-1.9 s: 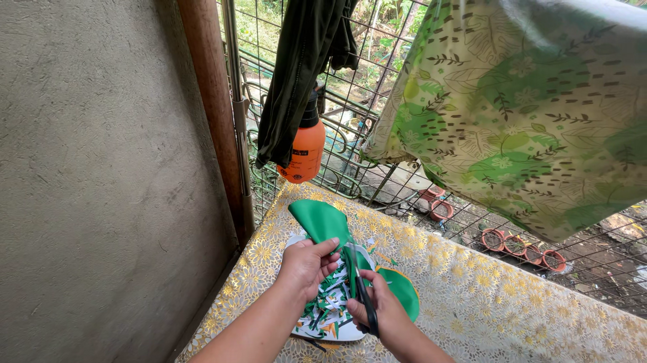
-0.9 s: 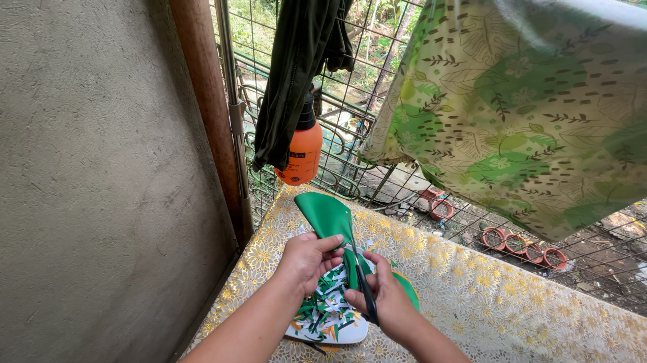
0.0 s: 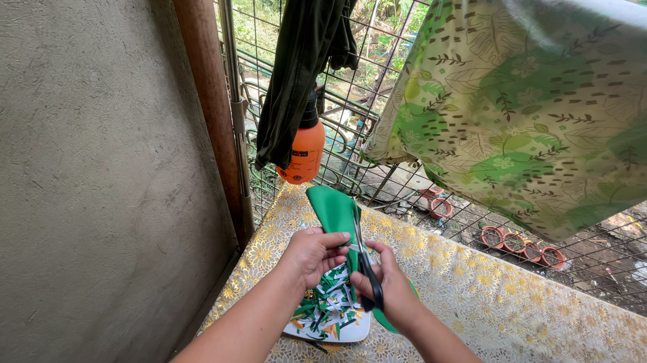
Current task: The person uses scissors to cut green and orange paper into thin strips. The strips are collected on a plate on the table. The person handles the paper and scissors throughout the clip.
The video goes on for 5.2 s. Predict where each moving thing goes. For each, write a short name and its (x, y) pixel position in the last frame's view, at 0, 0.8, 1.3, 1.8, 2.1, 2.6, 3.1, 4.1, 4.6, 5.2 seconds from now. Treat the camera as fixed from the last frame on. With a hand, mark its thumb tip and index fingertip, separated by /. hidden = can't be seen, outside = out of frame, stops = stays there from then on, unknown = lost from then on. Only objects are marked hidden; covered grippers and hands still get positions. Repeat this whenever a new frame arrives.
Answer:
black-handled scissors: (364, 260) (380, 232) (364, 246) (377, 266) (367, 267) (365, 278) (365, 281) (365, 271) (367, 268) (365, 274)
folded green paper piece: (335, 211) (350, 239) (354, 270) (335, 234) (334, 231) (329, 233) (328, 235) (362, 243) (331, 226) (328, 232)
left hand: (346, 236)/(343, 237) (357, 268)/(356, 258) (348, 270)/(346, 257) (330, 234)/(331, 234) (330, 232)/(330, 231) (327, 235)/(326, 234) (327, 236)/(326, 236) (359, 239)/(368, 231) (331, 225)/(332, 221) (330, 232)/(331, 230)
right hand: (351, 274)/(364, 245) (363, 256)/(386, 217) (367, 280)/(358, 204) (366, 289)/(375, 254) (360, 287)/(365, 259) (357, 296)/(368, 257) (354, 305)/(366, 266) (365, 284)/(348, 298) (359, 283)/(360, 297) (357, 299)/(366, 316)

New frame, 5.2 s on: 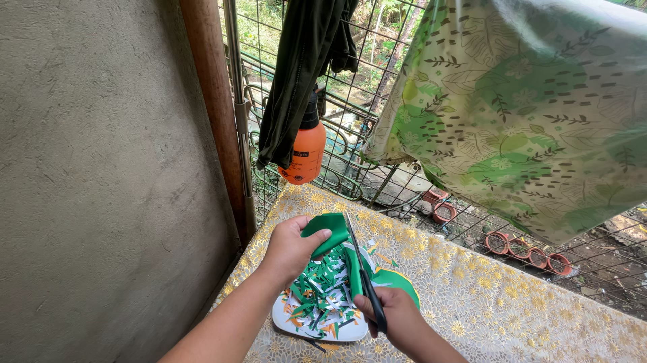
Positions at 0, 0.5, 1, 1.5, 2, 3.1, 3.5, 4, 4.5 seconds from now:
black-handled scissors: (364, 274) (358, 276) (360, 288) (361, 283) (363, 274) (380, 246) (358, 270) (361, 288) (366, 275)
folded green paper piece: (328, 231) (332, 233) (330, 236) (328, 237) (330, 247) (328, 215) (334, 222) (332, 225) (334, 228)
left hand: (329, 231)/(330, 230) (335, 237)/(334, 236) (335, 236)/(334, 235) (333, 237)/(333, 237) (336, 250)/(335, 247) (329, 222)/(332, 226) (334, 230)/(336, 236) stops
right hand: (356, 299)/(364, 316) (349, 297)/(356, 310) (349, 311)/(350, 307) (352, 309)/(361, 321) (358, 307)/(367, 302) (364, 258)/(356, 267) (349, 291)/(348, 302) (350, 312)/(346, 315) (357, 301)/(358, 315)

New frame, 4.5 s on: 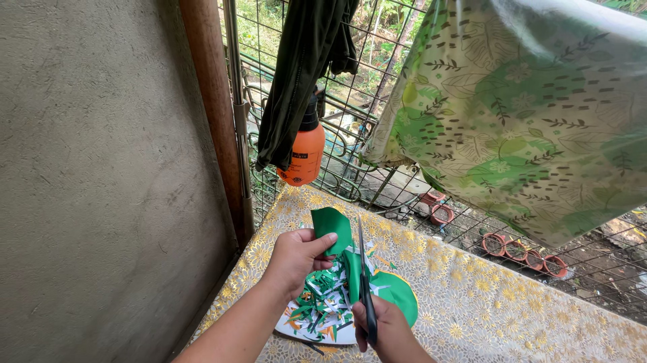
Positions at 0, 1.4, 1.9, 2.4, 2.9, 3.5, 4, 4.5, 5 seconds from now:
black-handled scissors: (364, 277) (355, 284) (377, 266) (372, 281) (380, 259) (376, 248) (355, 280) (360, 299) (365, 279)
folded green paper piece: (333, 230) (336, 232) (332, 237) (336, 251) (334, 260) (331, 234) (338, 242) (330, 244) (334, 252)
left hand: (333, 236)/(335, 242) (340, 241)/(340, 247) (331, 247)/(331, 251) (336, 262)/(337, 266) (334, 272)/(331, 276) (327, 237)/(329, 240) (335, 245)/(333, 249) (329, 246)/(330, 249) (332, 256)/(327, 257)
right hand: (355, 304)/(356, 317) (344, 310)/(347, 322) (368, 299)/(374, 287) (369, 305)/(378, 314) (371, 289)/(369, 285) (356, 269)/(355, 269) (346, 302)/(350, 320) (349, 317)/(352, 328) (357, 304)/(372, 320)

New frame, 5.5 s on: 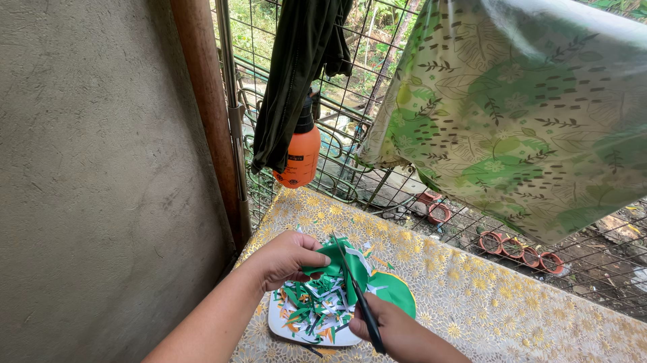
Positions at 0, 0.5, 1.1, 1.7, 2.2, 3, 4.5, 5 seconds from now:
black-handled scissors: (358, 290) (369, 274) (372, 242) (352, 278) (351, 297) (352, 295) (356, 280) (355, 274)
folded green paper piece: (328, 259) (327, 265) (325, 229) (331, 238) (326, 234) (327, 236) (350, 262) (362, 260)
left hand: (328, 262)/(324, 261) (327, 268)/(323, 268) (324, 231)/(327, 233) (334, 241)/(335, 245) (329, 236)/(332, 242) (330, 239)/(333, 243) (346, 257)/(350, 257) (360, 256)/(360, 258)
right hand: (350, 326)/(355, 321) (354, 298)/(356, 306) (356, 262)/(350, 276) (343, 296)/(345, 322) (343, 311)/(340, 326) (342, 312)/(340, 320) (351, 293)/(342, 317) (346, 304)/(341, 297)

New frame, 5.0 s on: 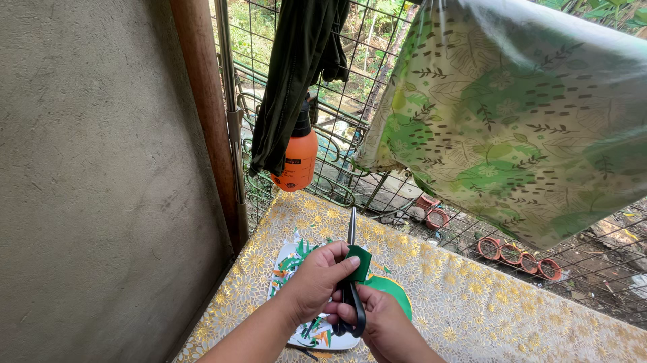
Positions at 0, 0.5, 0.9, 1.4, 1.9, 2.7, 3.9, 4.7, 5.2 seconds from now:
black-handled scissors: (351, 277) (362, 282) (364, 282) (359, 288) (362, 291) (360, 284) (354, 292) stops
folded green paper piece: (358, 263) (330, 244) (332, 249) (330, 255) (328, 254) (328, 248) (325, 256) (322, 245) (325, 246)
left hand: (355, 260)/(356, 261) (326, 243)/(328, 240) (329, 250)/(318, 230) (327, 254)/(317, 231) (325, 254)/(311, 227) (323, 251)/(320, 249) (327, 260)/(327, 266) (322, 246)/(323, 254) (325, 251)/(326, 259)
right hand: (341, 307)/(336, 300) (365, 314)/(358, 310) (365, 313)/(365, 310) (357, 321)/(370, 320) (357, 320)/(363, 320) (358, 311)/(368, 317) (351, 316)/(359, 324) (348, 316)/(364, 312) (351, 317)/(364, 317)

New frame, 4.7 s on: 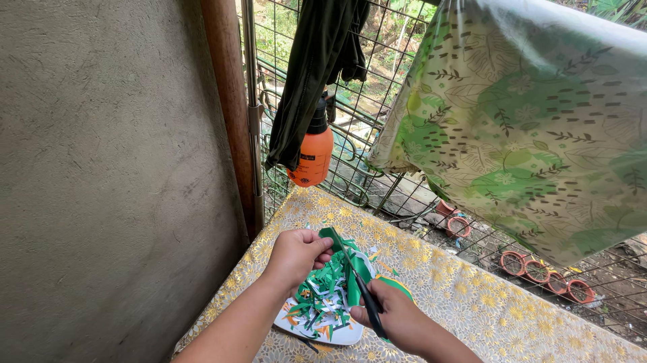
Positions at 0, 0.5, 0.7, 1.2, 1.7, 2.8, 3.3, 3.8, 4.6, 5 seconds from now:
black-handled scissors: (362, 285) (362, 285) (362, 289) (416, 291) (385, 281) (403, 254) (435, 258) (459, 288) (390, 240) (386, 235)
round green paper sheet: (357, 279) (357, 279) (357, 279) (357, 279) (357, 279) (362, 278) (350, 263) (339, 255) (352, 273) (354, 290)
round green paper sheet: hidden hidden hidden hidden hidden hidden (384, 277) (382, 315) stops
left hand: (330, 240)/(331, 248) (333, 245)/(333, 253) (334, 249)/(332, 258) (330, 269)/(319, 270) (331, 271)/(317, 267) (349, 281)/(352, 275) (341, 269)/(339, 260) (329, 259)/(332, 253) (356, 283)/(352, 257) (354, 299)/(356, 283)
right hand: (350, 311)/(366, 309) (352, 312)/(366, 313) (355, 319)/(370, 320) (403, 308)/(413, 309) (368, 301)/(384, 302) (391, 284)/(386, 270) (408, 283)/(415, 274) (438, 298)/(450, 306) (364, 265)/(374, 254) (366, 269)/(374, 253)

